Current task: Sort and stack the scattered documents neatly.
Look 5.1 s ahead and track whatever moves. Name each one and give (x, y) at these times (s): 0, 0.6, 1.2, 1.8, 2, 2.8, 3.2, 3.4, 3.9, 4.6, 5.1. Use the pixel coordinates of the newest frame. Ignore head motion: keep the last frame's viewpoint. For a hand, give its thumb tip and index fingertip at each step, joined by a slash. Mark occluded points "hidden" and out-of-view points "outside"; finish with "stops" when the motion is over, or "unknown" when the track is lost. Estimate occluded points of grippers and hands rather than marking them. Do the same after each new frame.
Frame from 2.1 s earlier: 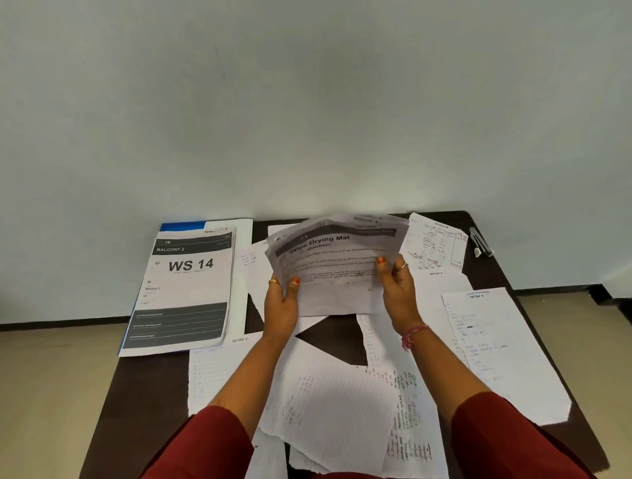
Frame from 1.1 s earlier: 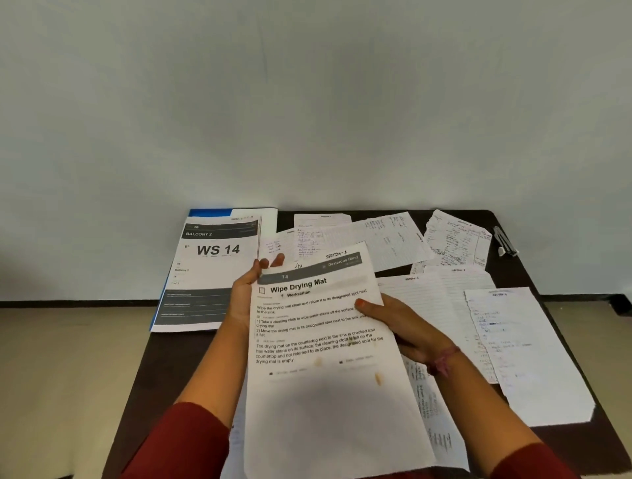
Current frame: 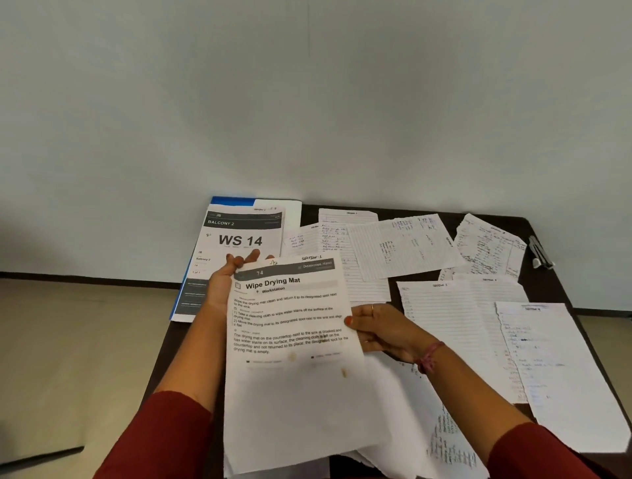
printed Wipe Drying Mat pages: (296, 351) (242, 291) (235, 274) (236, 277) (236, 276) (230, 274) stops
lined sheet with numbered margin: (444, 326) (444, 326) (444, 326) (444, 326) (444, 326) (444, 326) (444, 326) (444, 326) (444, 326) (457, 317) (451, 332)
lined sheet with short notes: (397, 415) (397, 415) (397, 415) (397, 415) (397, 415) (352, 395) (375, 401) (388, 403) (441, 380) (465, 377) (465, 377)
left hand: (243, 255)/(243, 264) (198, 283)/(200, 276) (196, 261)/(193, 255) (198, 256)/(183, 244) (207, 250)/(194, 237) (313, 406)/(303, 375) (337, 422)/(319, 373) (351, 425)/(330, 369) (395, 397)/(367, 345) (434, 382)/(400, 336) (432, 382)/(401, 339)
right hand: (344, 320)/(337, 320) (285, 274)/(283, 275) (268, 258)/(271, 258) (276, 265)/(281, 262) (289, 270)/(288, 268) (364, 398)/(387, 356) (371, 388)/(394, 347) (401, 355)/(401, 349) (467, 354)/(465, 344) (469, 322)/(484, 313) (466, 320)/(473, 318)

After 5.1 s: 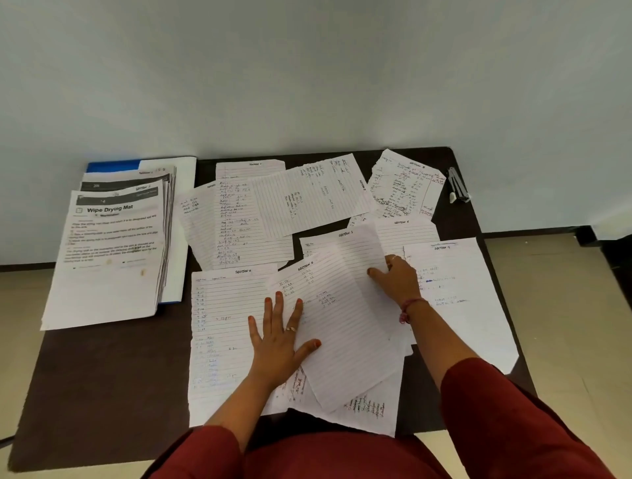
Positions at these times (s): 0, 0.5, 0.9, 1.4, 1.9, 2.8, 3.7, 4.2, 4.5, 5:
lined sheet with numbered margin: (357, 281) (388, 239) (375, 221) (320, 317) (314, 327) (304, 306) (315, 303) (328, 295) (329, 289) (341, 277)
lined sheet with blue list: (234, 341) (234, 341) (234, 341) (234, 341) (234, 341) (200, 284) hidden hidden hidden hidden
left hand: (319, 339)/(298, 298) (315, 336)/(293, 294) (291, 298)/(280, 278) (230, 311)/(208, 296) (227, 318)/(193, 298) (161, 241)/(177, 230) (269, 267)/(279, 254) (291, 261)/(296, 254) (290, 257)/(295, 251) (303, 256)/(305, 249)
right hand: (369, 268)/(379, 265) (412, 203)/(408, 206) (408, 175)/(399, 183) (336, 277)/(339, 296) (331, 290)/(340, 309) (328, 254)/(318, 253) (345, 255)/(355, 283) (352, 251)/(365, 274) (342, 258)/(345, 253) (354, 253)/(367, 249)

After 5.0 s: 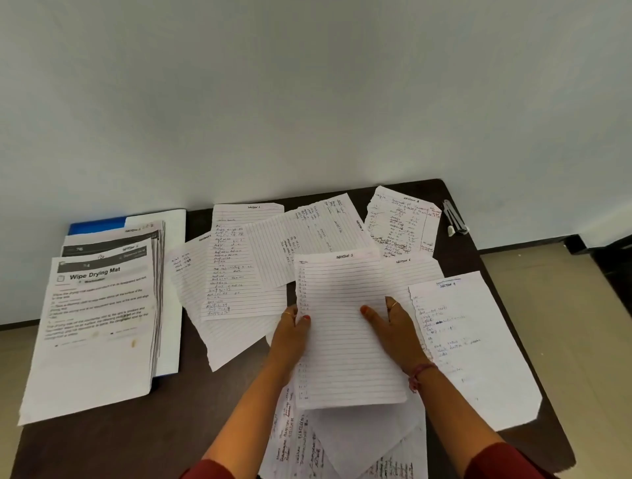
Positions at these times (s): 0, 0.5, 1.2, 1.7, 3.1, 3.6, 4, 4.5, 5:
lined sheet with numbered margin: (348, 329) (361, 317) (360, 317) (359, 315) (258, 386) (261, 397) (265, 375) (285, 336) (303, 324)
lined sheet with scattered calculations: (306, 234) (315, 230) (313, 237) (287, 256) (164, 416) hidden hidden hidden hidden
left hand: (307, 312)/(307, 302) (300, 233)/(279, 213) (301, 243)/(271, 209) (267, 233)/(264, 233) (198, 398)/(206, 376) (206, 381)/(213, 361) (216, 361)/(221, 346) (233, 334)/(231, 323) (242, 335)/(198, 302)
right hand: (360, 304)/(372, 295) (383, 303)/(385, 298) (382, 302)/(386, 292) (382, 299)/(383, 293) (285, 343)/(284, 330) (285, 358)/(288, 339) (294, 354)/(296, 338) (303, 338)/(306, 322) (320, 334)/(323, 320)

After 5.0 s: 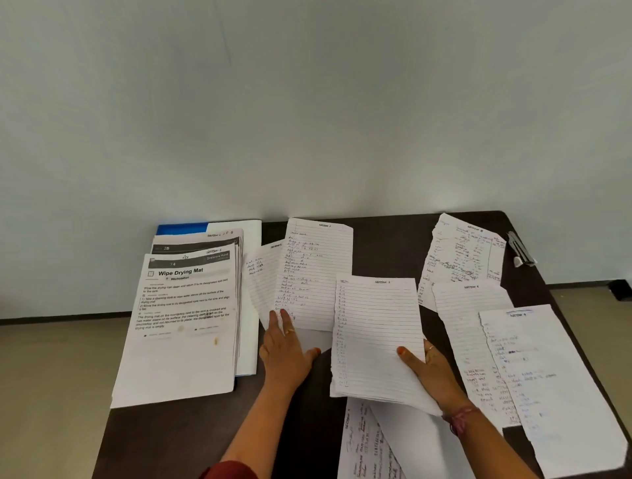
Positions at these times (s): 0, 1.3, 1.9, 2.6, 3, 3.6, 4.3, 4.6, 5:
lined sheet with numbered margin: (380, 339) (435, 363) (532, 401) (533, 387) (523, 386) (489, 383) (482, 380) (459, 377) (386, 404)
lined sheet with short notes: (420, 435) (420, 435) (442, 414) (453, 383) (420, 384) stops
sheet with dense red handwriting: (367, 444) (367, 444) (367, 444) (367, 444) (405, 470) (405, 463) (344, 418) (326, 398) (304, 414)
left hand: (320, 343)/(279, 307) (316, 348)/(309, 318) (453, 385)/(418, 347) (460, 379)/(432, 338) (410, 425)/(333, 395) outside/(315, 463) (303, 404)/(304, 396) (266, 357)/(278, 350) (270, 348)/(283, 349)
right hand: (399, 350)/(400, 336) (457, 380)/(458, 365) (556, 421)/(555, 411) (557, 399)/(554, 392) (550, 400)/(546, 392) (515, 396)/(513, 384) (507, 394)/(505, 375) (480, 387)/(479, 364) (420, 398)/(413, 377)

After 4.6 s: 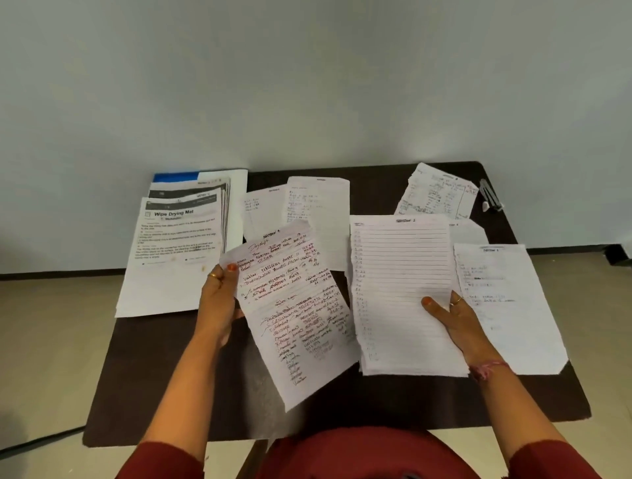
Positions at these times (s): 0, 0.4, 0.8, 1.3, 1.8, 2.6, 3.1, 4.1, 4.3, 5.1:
lined sheet with numbered margin: (407, 292) (339, 309) (323, 322) (338, 330) (420, 318) (395, 307) (379, 307) (397, 237) (397, 243) (440, 253)
sheet with dense red handwriting: (292, 309) (277, 320) (279, 329) hidden hidden hidden hidden hidden hidden hidden
left hand: (235, 264)/(247, 261) (239, 259)/(251, 261) (261, 269)/(274, 268) (307, 283)/(311, 279) (360, 297)/(341, 305) (375, 287)/(368, 288) (361, 284)/(359, 278) (392, 249)/(383, 237) (385, 256)/(376, 232) (396, 230)/(408, 245)
right hand: (422, 298)/(426, 282) (366, 302)/(364, 289) (348, 315)/(352, 293) (359, 320)/(364, 295) (440, 317)/(438, 308) (412, 295)/(425, 282) (408, 295)/(418, 276) (421, 261)/(428, 241) (421, 255)/(430, 237) (463, 260)/(460, 248)

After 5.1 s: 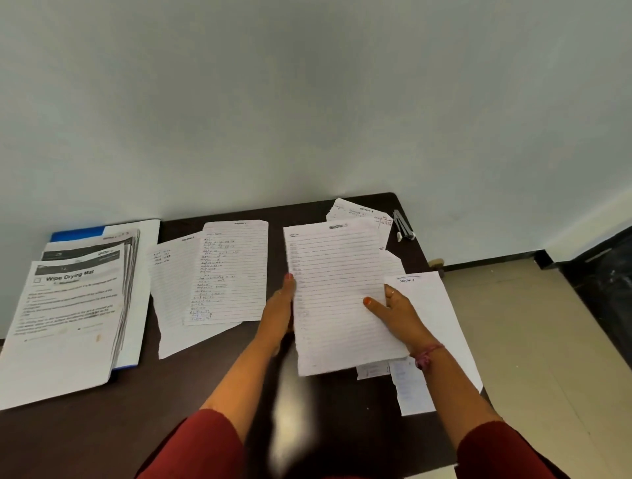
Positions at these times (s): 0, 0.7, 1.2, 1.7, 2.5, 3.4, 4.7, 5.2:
lined sheet with numbered margin: (342, 294) (408, 327) (404, 329) (358, 347) (260, 365) (249, 367) (117, 335) (56, 330)
lined sheet with red columns: (391, 267) (358, 294) (350, 304) (279, 338) hidden hidden hidden hidden
left hand: (293, 275)/(310, 289) (363, 300)/(327, 297) (346, 309)/(336, 308) (256, 338)/(264, 333) (231, 360)/(234, 359) (221, 365)/(219, 356) (65, 360)/(73, 352) (2, 354)/(8, 353)
right hand: (365, 298)/(363, 285) (423, 336)/(421, 329) (421, 337)/(420, 329) (378, 349)/(376, 338) (284, 359)/(293, 337) (286, 366)/(283, 354) (159, 345)/(161, 330) (95, 337)/(104, 321)

